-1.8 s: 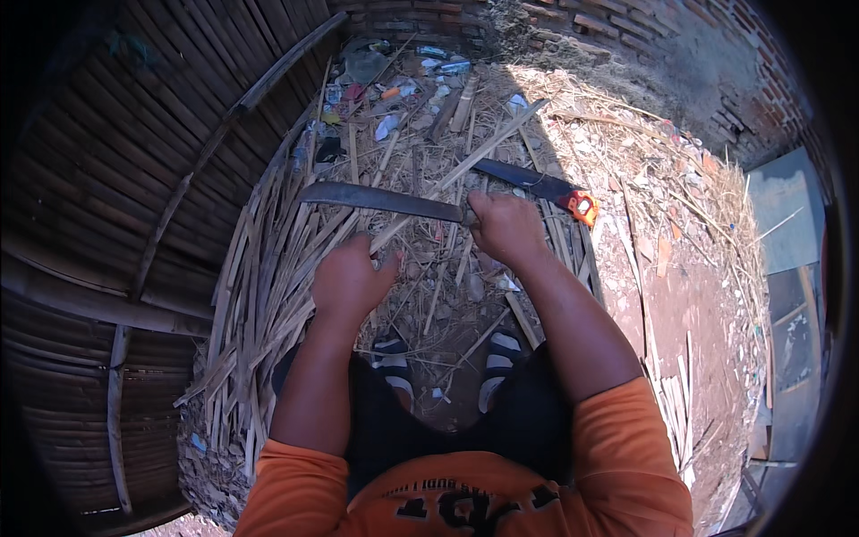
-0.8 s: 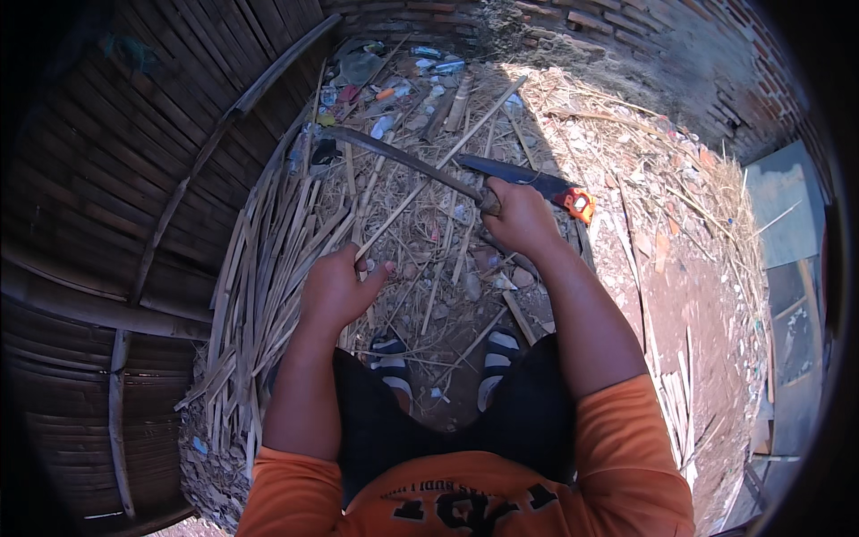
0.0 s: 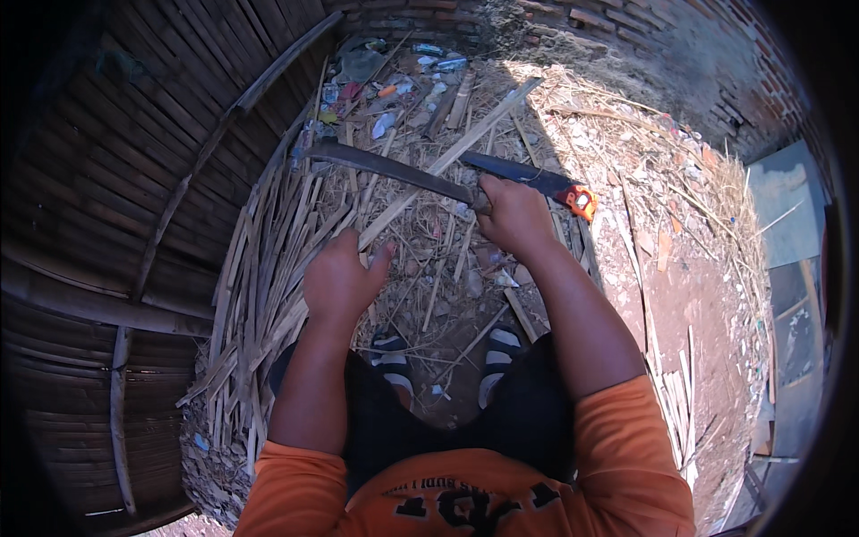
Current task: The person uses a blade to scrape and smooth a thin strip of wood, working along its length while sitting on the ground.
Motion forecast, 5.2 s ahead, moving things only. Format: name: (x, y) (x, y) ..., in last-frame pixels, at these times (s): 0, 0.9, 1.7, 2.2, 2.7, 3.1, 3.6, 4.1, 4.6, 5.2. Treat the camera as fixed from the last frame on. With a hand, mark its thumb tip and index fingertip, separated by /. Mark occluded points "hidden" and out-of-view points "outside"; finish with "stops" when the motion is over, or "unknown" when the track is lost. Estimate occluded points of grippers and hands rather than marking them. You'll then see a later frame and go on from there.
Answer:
machete with wooden handle: (405, 173) (422, 163) (433, 156) (504, 116) (489, 119) (490, 125) (545, 99) (585, 93) (569, 80) (382, 204)
long thin bamboo strip: (400, 203) (396, 200) (393, 207) (391, 206) (399, 206) (396, 212) (376, 213) (425, 210) (459, 173) (448, 144)
left hand: (388, 251)/(357, 253) (359, 228)/(348, 247) (351, 232)/(343, 252) (371, 239)/(339, 245) (380, 241)/(348, 246) (362, 239)/(345, 249) (350, 239)/(335, 251) (392, 261)/(367, 255) (391, 280)/(375, 281) (411, 262)/(384, 256)
right hand: (483, 208)/(486, 191) (499, 206)/(506, 189) (508, 195)/(514, 185) (531, 186)/(536, 174) (530, 188)/(536, 173) (534, 193)/(540, 181) (539, 175)/(549, 170) (525, 149)/(529, 149) (547, 162)/(559, 149) (470, 215)/(473, 200)

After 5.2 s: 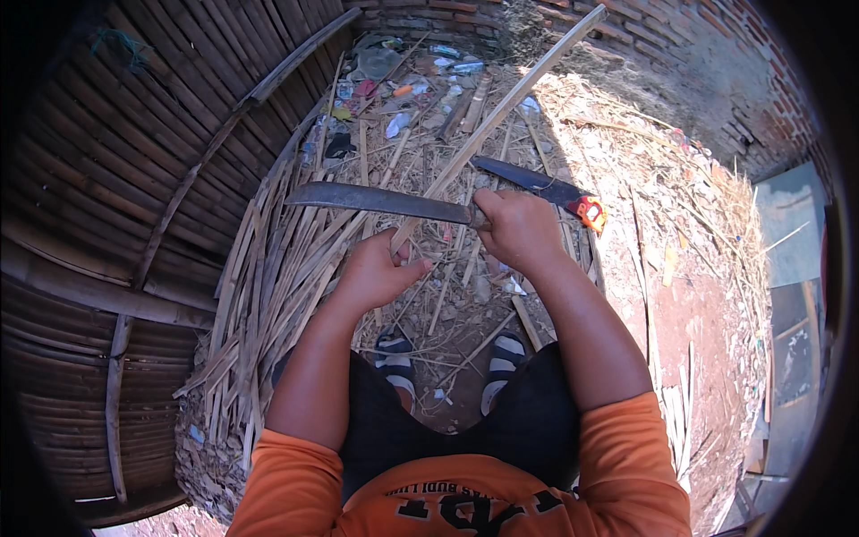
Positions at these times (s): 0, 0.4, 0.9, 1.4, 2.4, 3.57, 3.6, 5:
machete with wooden handle: (400, 204) (403, 213) (453, 151) (405, 210) (423, 197) (481, 141) (477, 139) (501, 116)
long thin bamboo strip: (470, 148) (478, 157) (470, 157) (455, 161) (467, 175) (473, 177) (476, 176) (482, 187)
left hand: (425, 265)/(398, 256) (421, 271)/(394, 260) (434, 284)/(416, 260) (448, 286)/(427, 269) (448, 278)/(431, 284) (426, 245)/(430, 292) (427, 247)/(430, 293) (423, 254)/(419, 301)
right hand: (488, 221)/(492, 206) (486, 221)/(487, 208) (521, 198)/(527, 185) (495, 222)/(498, 209) (506, 207)/(510, 196) (532, 202)/(534, 182) (533, 203)/(536, 183) (542, 187)/(548, 176)

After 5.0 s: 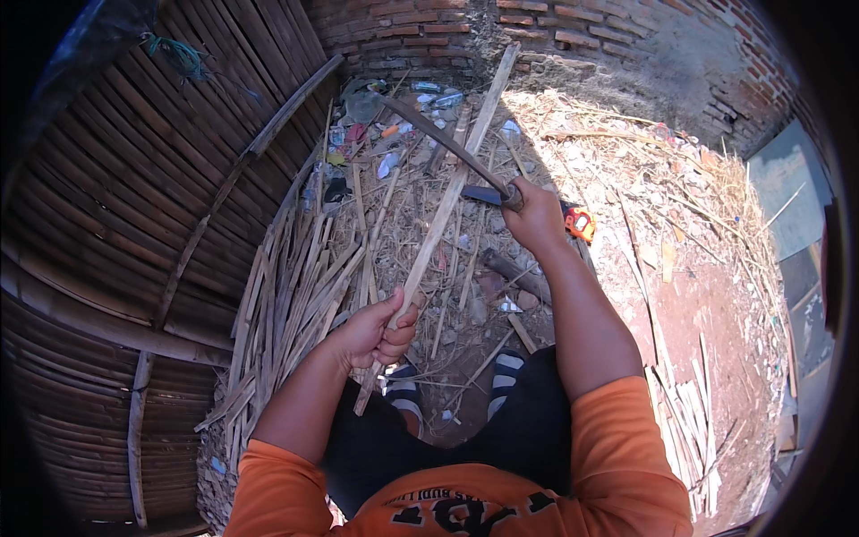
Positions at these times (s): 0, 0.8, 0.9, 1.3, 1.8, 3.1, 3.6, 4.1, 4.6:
machete with wooden handle: (456, 148) (547, 142) (591, 146) (606, 172) (643, 186) (582, 357) (628, 354) (685, 356) (695, 263)
long thin bamboo strip: (442, 215) (350, 261) (306, 269) hidden hidden hidden hidden hidden hidden
long thin bamboo strip: hidden hidden hidden hidden hidden hidden (603, 334) (628, 323) (524, 202)
left hand: (397, 281)/(398, 322) (293, 350)/(300, 390) (265, 357)/(275, 391) (227, 385)/(208, 380) (254, 404)/(254, 401) (277, 462)/(281, 469) (278, 436)/(282, 438) (242, 356)/(243, 348) (318, 168)/(359, 163)
right hand: (504, 205)/(508, 194) (549, 204)/(560, 193) (570, 206)/(574, 203) (581, 223)/(585, 223) (620, 244)/(627, 251) (580, 395)/(585, 390) (616, 405)/(621, 401) (655, 413)/(663, 407) (652, 351)/(663, 334)

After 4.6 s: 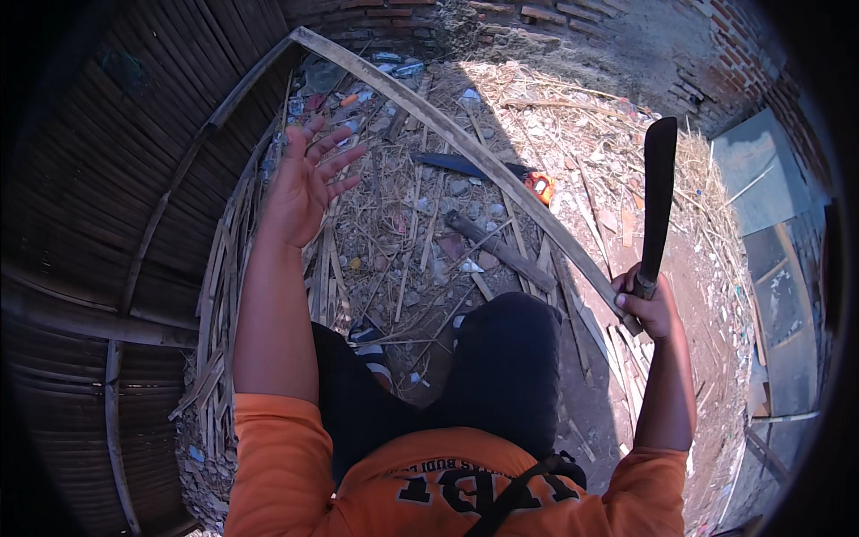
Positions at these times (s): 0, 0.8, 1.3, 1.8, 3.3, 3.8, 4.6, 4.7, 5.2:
machete with wooden handle: (656, 222) (370, 176) (379, 245) (364, 251) (357, 244) (359, 252) (359, 245) (365, 238) (373, 302)
long thin bamboo strip: (486, 161) (241, 215) (250, 228) (252, 226) (251, 241) (251, 242) (246, 232) (254, 231) (254, 239)
left hand: (288, 124)/(325, 123) (220, 191)/(243, 205) (224, 200)/(246, 217) (226, 194)/(244, 215) (222, 210)/(244, 222) (223, 212)/(245, 222) (224, 202)/(245, 213) (229, 201)/(248, 214) (228, 211)/(249, 221)
right hand: (617, 304)/(627, 289) (389, 228)/(404, 223) (384, 285)/(398, 281) (373, 298)/(387, 291) (361, 299)/(372, 290) (363, 302)/(373, 297) (363, 296)/(374, 287) (365, 288)/(377, 277) (382, 328)/(394, 321)

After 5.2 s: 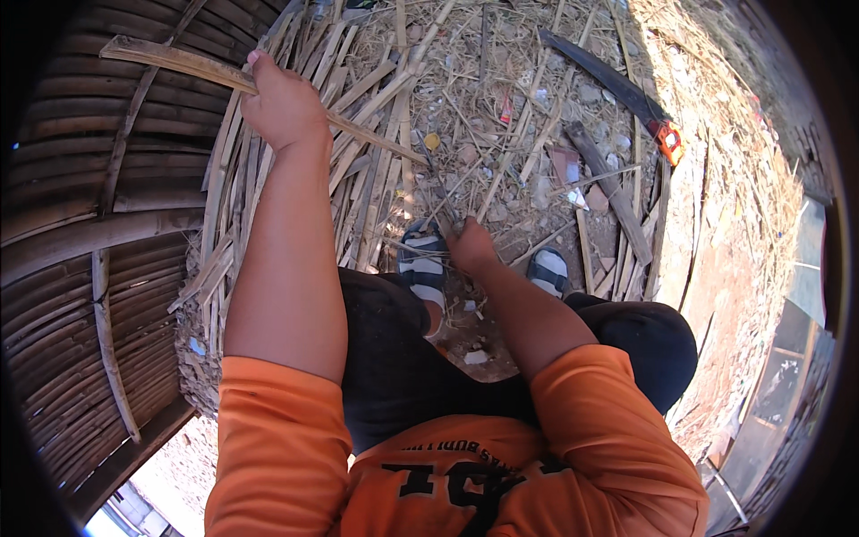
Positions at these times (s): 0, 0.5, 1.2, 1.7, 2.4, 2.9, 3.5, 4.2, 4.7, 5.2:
machete with wooden handle: (444, 199) (444, 139) (445, 131) (463, 137) (446, 156) (444, 204) (459, 148) (446, 181) (442, 195) (449, 102)
long thin bamboo strip: (293, 102) (292, 102) (297, 103) (296, 106) (296, 107) (295, 111) (286, 99) (284, 109) stops
left hand: (250, 56)/(288, 71) (256, 54)/(279, 83) (254, 58)/(285, 76) (248, 60)/(283, 77) (253, 58)/(290, 74) (255, 63)/(288, 77) (141, 42)/(208, 63) (165, 51)/(214, 63) (163, 61)/(210, 64) (164, 65)/(207, 64)
right hand: (449, 237)/(464, 229) (442, 213)/(458, 200) (445, 208)/(460, 194) (453, 200)/(462, 190) (451, 219)/(461, 212) (459, 246)/(474, 234) (463, 211)/(478, 194) (455, 235)/(462, 230) (458, 240)/(472, 225) (442, 178)/(458, 167)

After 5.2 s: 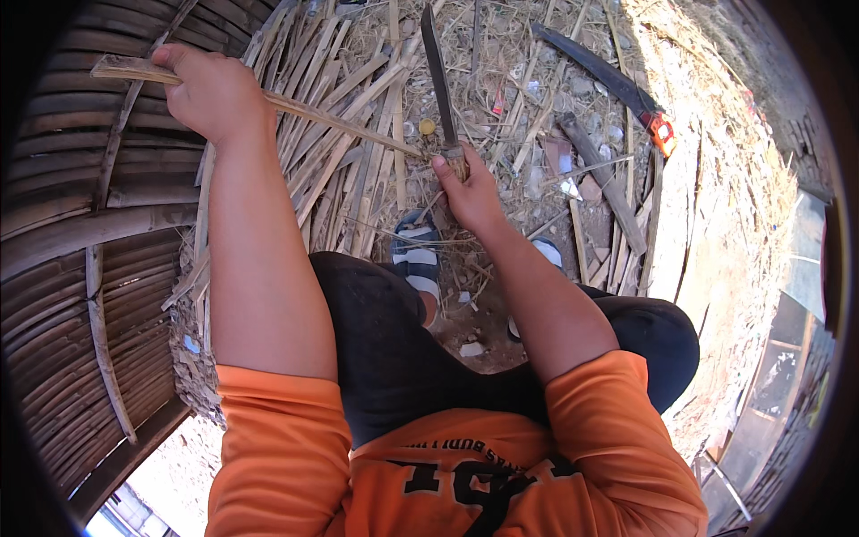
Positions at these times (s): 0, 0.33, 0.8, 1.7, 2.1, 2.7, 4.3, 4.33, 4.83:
machete with wooden handle: (442, 91) (438, 188) (442, 104) (437, 186) (430, 125) (444, 167) (454, 100) (451, 99) (442, 169)
long thin bamboo strip: (277, 101) (273, 108) (274, 105) (271, 112) (270, 111) (273, 118) stops
left hand: (161, 51)/(203, 52) (158, 64)/(194, 63) (158, 60)/(196, 62) (159, 73)/(195, 67) (156, 74)/(198, 68) (158, 78)/(195, 72) (156, 85)/(185, 84) stops
right hand: (436, 166)/(451, 156) (450, 232)/(468, 221) (445, 184)/(459, 175) (451, 235)/(464, 228) (439, 198)/(448, 186) (452, 221)/(455, 220) (450, 177)/(459, 163) (453, 194)/(461, 180) (458, 223)/(462, 225)

